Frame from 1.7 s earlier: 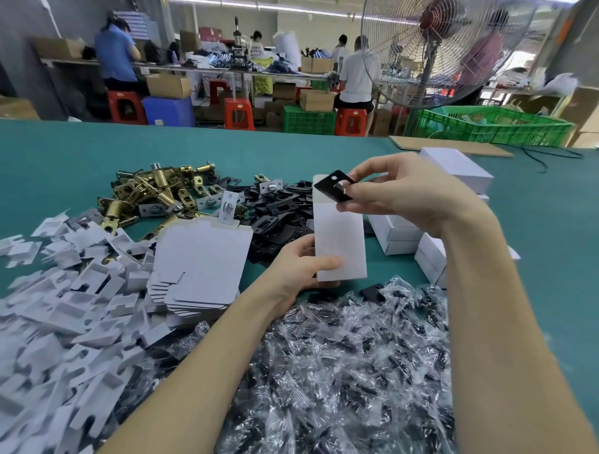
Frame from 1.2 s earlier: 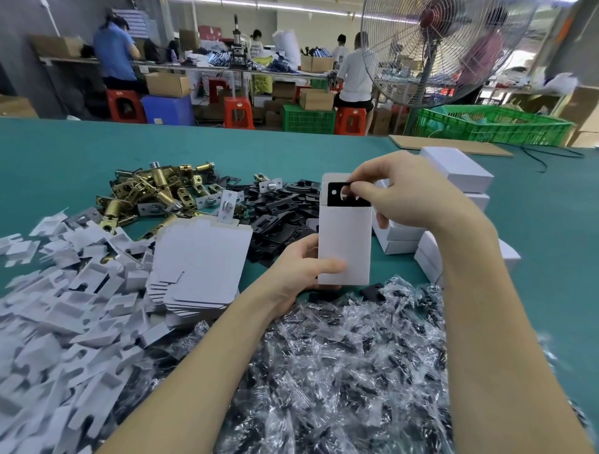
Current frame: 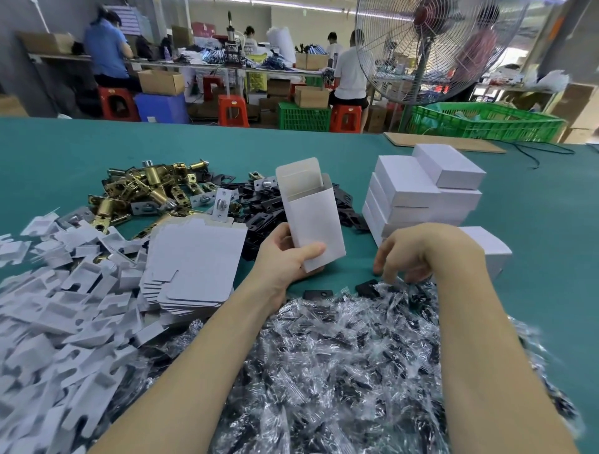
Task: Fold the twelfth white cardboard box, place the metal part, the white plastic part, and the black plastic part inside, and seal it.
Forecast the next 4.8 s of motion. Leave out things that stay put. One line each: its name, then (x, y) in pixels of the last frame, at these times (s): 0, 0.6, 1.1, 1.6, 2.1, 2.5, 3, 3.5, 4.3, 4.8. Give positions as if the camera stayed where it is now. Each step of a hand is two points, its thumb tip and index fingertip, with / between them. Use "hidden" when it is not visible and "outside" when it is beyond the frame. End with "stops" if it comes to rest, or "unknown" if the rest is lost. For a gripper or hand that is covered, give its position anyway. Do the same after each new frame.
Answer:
white cardboard box: (314, 224) (321, 225) (322, 227) (316, 227) (316, 227) (317, 222) (314, 225) (321, 232) (320, 240) (322, 240)
small clear bag of screws: hidden (353, 214) (327, 192) hidden hidden hidden hidden hidden hidden hidden
left hand: (325, 247)/(312, 228) (326, 255)/(322, 227) (322, 253)/(321, 230) (318, 248)/(314, 225) (316, 252)/(313, 228) (318, 249)/(313, 223) (314, 250)/(313, 218) (306, 190)/(332, 218) (308, 171)/(304, 202) (312, 203)/(318, 196)
right hand: (392, 279)/(378, 274) (355, 202)/(353, 198) (339, 181)/(328, 181) (345, 201)/(324, 200) (366, 212)/(329, 230) (368, 176)/(336, 184) (330, 182)/(318, 210) (330, 205)/(325, 220) (328, 202)/(318, 210) (334, 204)/(317, 208)

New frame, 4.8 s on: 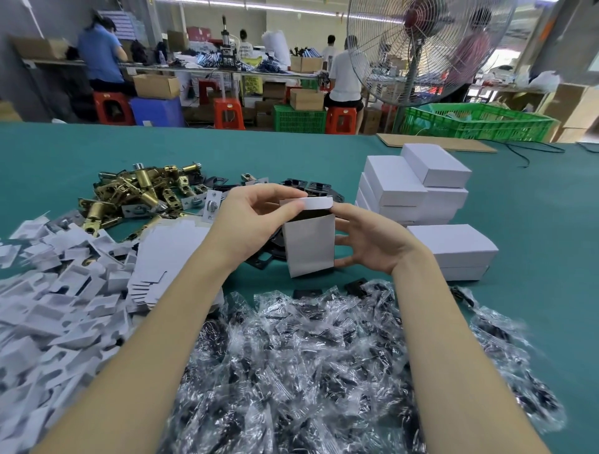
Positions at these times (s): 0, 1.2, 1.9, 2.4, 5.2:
white cardboard box: (310, 240) (305, 241) (300, 243) (326, 222) (459, 232)
left hand: (300, 204)/(305, 196) (305, 199)/(310, 198) (304, 213)/(311, 202) (299, 216)/(303, 220) (420, 242)/(445, 235)
right hand: (321, 204)/(305, 208) (317, 206)/(302, 208) (309, 224)/(298, 211) (333, 177)/(322, 179) unknown

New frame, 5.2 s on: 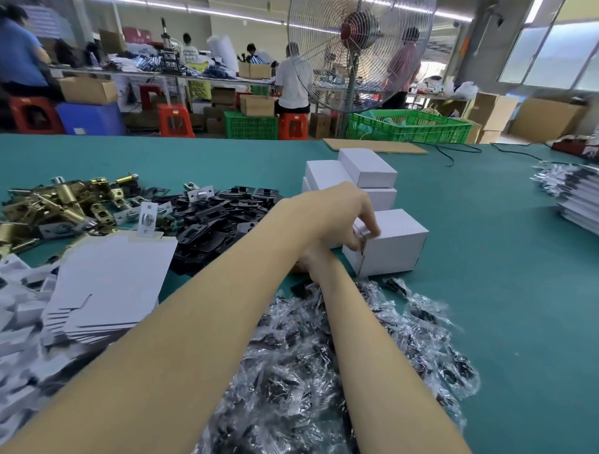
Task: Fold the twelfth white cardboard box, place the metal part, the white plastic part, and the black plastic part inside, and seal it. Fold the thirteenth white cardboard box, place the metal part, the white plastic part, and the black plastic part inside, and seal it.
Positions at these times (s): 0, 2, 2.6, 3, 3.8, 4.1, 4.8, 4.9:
white cardboard box: (112, 277) (100, 273) (237, 202) (220, 210) (231, 206) (223, 202) (211, 199) (212, 201)

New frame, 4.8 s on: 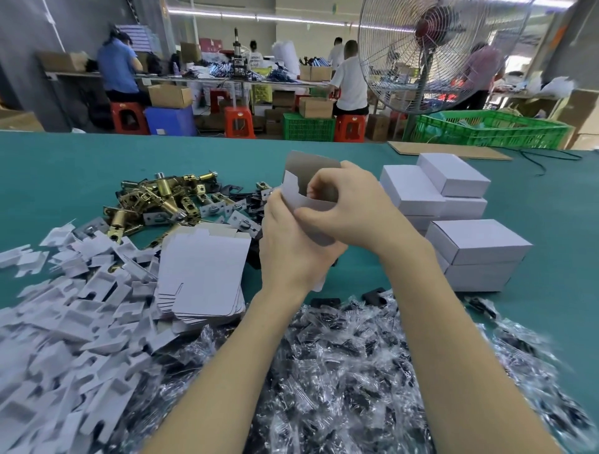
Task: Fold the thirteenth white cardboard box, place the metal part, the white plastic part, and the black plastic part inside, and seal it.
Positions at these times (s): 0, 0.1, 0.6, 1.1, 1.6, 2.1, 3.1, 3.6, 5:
white cardboard box: (309, 201) (310, 204) (327, 233) (321, 224) (320, 225) (318, 235) (324, 239) (350, 233) (349, 240)
left hand: (350, 236)/(285, 192) (347, 232)/(295, 193) (329, 230)/(325, 202) (315, 219)/(313, 193) (307, 211)/(306, 175) (306, 196)/(296, 176) (310, 182)/(314, 176) (311, 189)/(320, 180) (316, 194)/(323, 185)
right hand: (298, 207)/(309, 201) (304, 210)/(307, 198) (329, 214)/(343, 195) (339, 204)/(362, 174) (337, 206)/(345, 189) (332, 213)/(342, 199) (332, 202)/(337, 185) (341, 180)/(345, 178) (343, 177)/(343, 181)

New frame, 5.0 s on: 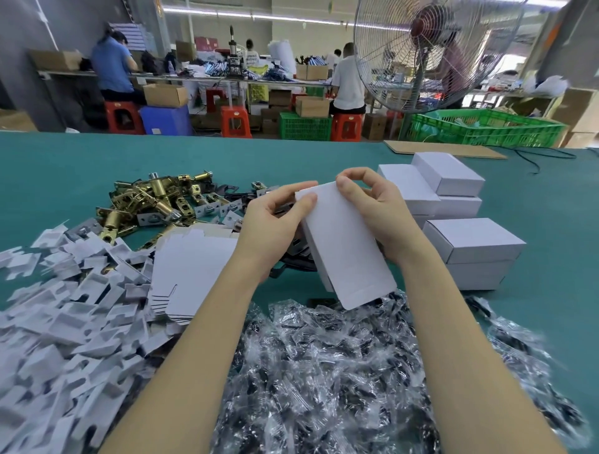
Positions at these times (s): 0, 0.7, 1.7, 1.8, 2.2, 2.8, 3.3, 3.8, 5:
white cardboard box: (343, 240) (330, 197) (317, 222) (320, 216) (326, 229) (329, 232) (326, 236) (327, 233) hidden
brass door latch: (232, 221) (232, 221) (227, 207) (238, 208) (317, 148) (333, 167) (318, 192) (311, 206) hidden
left hand: (310, 194)/(317, 184) (310, 197)/(325, 209) (308, 239)/(315, 236) (313, 245)/(321, 242) (329, 254)/(318, 246) (336, 264)/(334, 244) (335, 262)/(332, 243) (335, 259)/(331, 238) unknown
right hand: (338, 177)/(337, 180) (329, 218)/(328, 220) (231, 207)/(237, 217) (233, 191)/(241, 206) (305, 168)/(312, 147) (325, 173)/(328, 161) (326, 201)/(319, 192) (320, 204)/(316, 215) (199, 240)/(196, 246)

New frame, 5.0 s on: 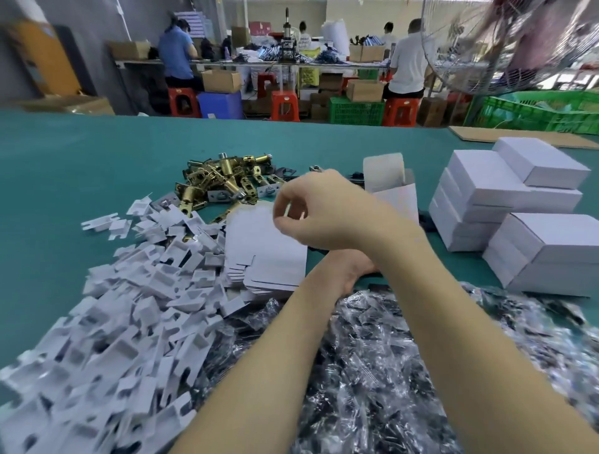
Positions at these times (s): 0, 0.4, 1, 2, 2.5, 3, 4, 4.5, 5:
white cardboard box: hidden hidden (389, 240) (401, 222) (402, 223) (401, 223) (358, 205) (366, 209) (391, 217)
white plastic part: hidden hidden (325, 161) (417, 193) hidden hidden hidden hidden hidden
black plastic plate: hidden hidden hidden hidden hidden hidden (397, 239) (415, 217) (442, 165)
right hand: (277, 216)/(274, 222) (220, 239)/(195, 230) (318, 166)/(323, 141) (423, 175)/(422, 184) (425, 188)/(419, 198) (426, 184)/(414, 191) (384, 244)/(371, 231) (414, 215)/(416, 207) (449, 155)/(458, 151)

